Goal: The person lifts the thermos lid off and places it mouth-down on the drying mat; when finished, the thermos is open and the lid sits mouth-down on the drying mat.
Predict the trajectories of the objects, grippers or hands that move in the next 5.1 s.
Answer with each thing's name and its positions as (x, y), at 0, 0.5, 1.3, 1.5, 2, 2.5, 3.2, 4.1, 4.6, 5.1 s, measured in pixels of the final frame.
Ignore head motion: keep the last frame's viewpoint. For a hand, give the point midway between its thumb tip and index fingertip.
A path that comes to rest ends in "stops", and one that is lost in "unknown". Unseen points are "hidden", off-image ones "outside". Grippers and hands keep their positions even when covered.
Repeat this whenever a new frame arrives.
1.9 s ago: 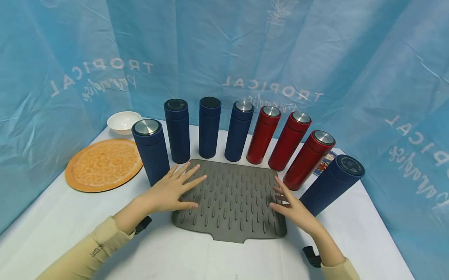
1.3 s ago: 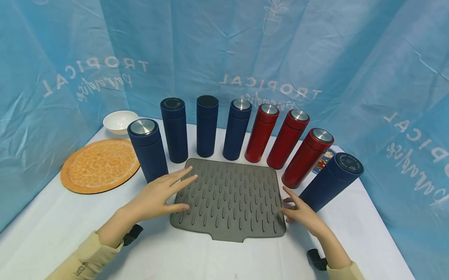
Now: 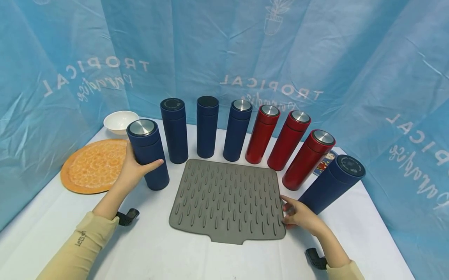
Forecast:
navy blue thermos body: (150, 159) (151, 159) (161, 161) (168, 163) (181, 162) (194, 166) (194, 172) (200, 177) stops
navy thermos lid with steel top: (142, 131) (142, 131) (161, 133) (173, 136) (197, 144) (217, 155) (235, 170) (244, 182) stops
left hand: (146, 146) (147, 146) (161, 148) (169, 151) (186, 156) (200, 163) (212, 170) (220, 179) (220, 178) (215, 179)
right hand: (275, 207) (275, 207) (275, 207) (275, 207) (275, 208) (272, 199) (255, 179) (240, 170) stops

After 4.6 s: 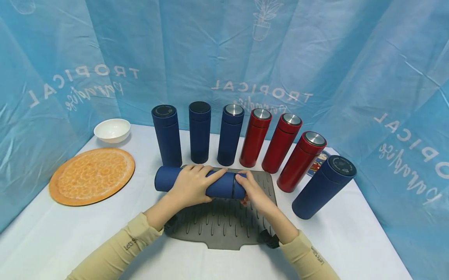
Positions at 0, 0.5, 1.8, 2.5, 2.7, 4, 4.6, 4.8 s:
right hand: (231, 174) (232, 174) (227, 183) (236, 173) (236, 175) (233, 184) (237, 176) (237, 177)

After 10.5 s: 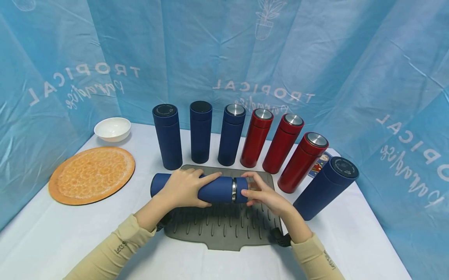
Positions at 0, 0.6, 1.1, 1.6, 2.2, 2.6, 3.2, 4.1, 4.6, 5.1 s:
navy blue thermos body: (193, 187) (191, 188) (186, 185) (179, 177) (164, 166) (157, 167) (153, 168) stops
navy thermos lid with steel top: (241, 190) (244, 188) (246, 188) (247, 188) (246, 189) (246, 189) (245, 189) (245, 189) (237, 185) (219, 177)
left hand: (211, 189) (207, 188) (201, 184) (187, 174) (163, 160) (154, 158) (149, 158) stops

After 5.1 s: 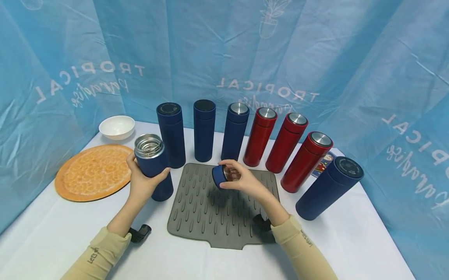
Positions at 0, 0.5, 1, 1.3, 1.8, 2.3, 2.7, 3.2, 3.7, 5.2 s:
navy thermos lid with steel top: (222, 176) (214, 175) (209, 171) (204, 171) (201, 170) (195, 170) (194, 174) stops
right hand: (216, 172) (206, 173) (202, 169) (197, 168) (194, 167) (190, 171) (190, 176) (189, 177) (191, 164) (228, 169)

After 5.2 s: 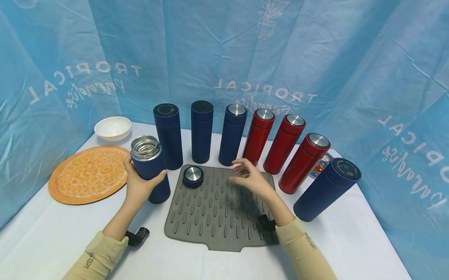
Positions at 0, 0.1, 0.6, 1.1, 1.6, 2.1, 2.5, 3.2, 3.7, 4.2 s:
left hand: (148, 161) (148, 161) (147, 161) (148, 161) (148, 161) (148, 161) (148, 161) (148, 161) (133, 151) (136, 147)
right hand: (226, 170) (228, 171) (241, 175) (253, 184) (262, 193) (269, 199) (269, 202) (270, 206) stops

